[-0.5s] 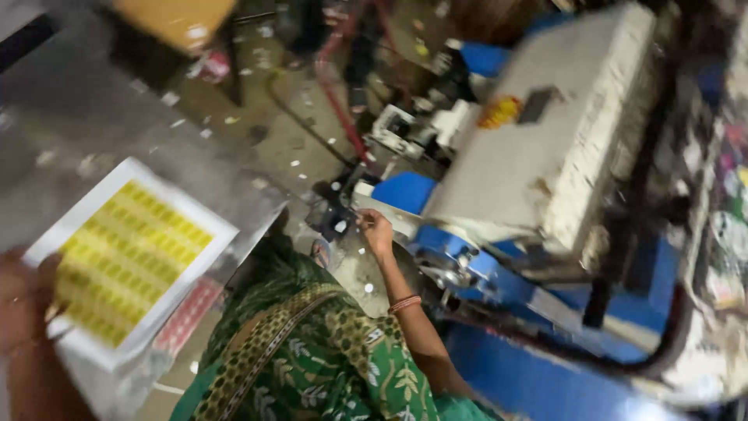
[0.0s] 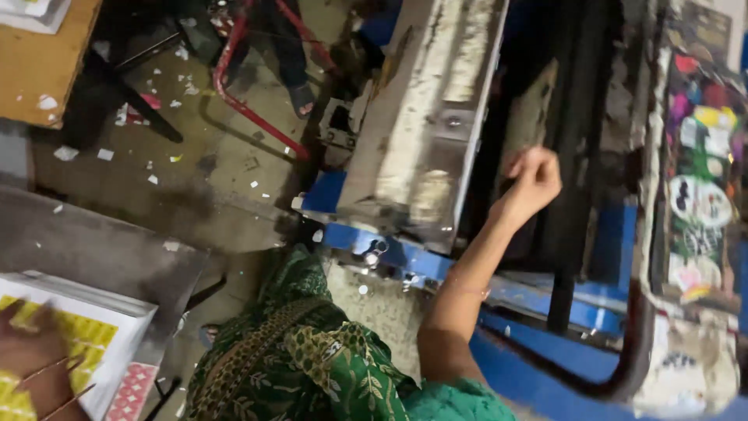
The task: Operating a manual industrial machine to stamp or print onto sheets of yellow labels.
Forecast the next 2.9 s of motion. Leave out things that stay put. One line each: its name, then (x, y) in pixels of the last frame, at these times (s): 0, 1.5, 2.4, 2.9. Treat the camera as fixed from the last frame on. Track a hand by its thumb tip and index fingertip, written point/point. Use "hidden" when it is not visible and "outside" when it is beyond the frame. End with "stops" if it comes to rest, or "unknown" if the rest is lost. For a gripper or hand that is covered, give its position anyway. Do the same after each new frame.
right hand: (506, 149)/(503, 153) (147, 335)/(95, 297) (394, 182)/(388, 191) (332, 127)/(363, 100)

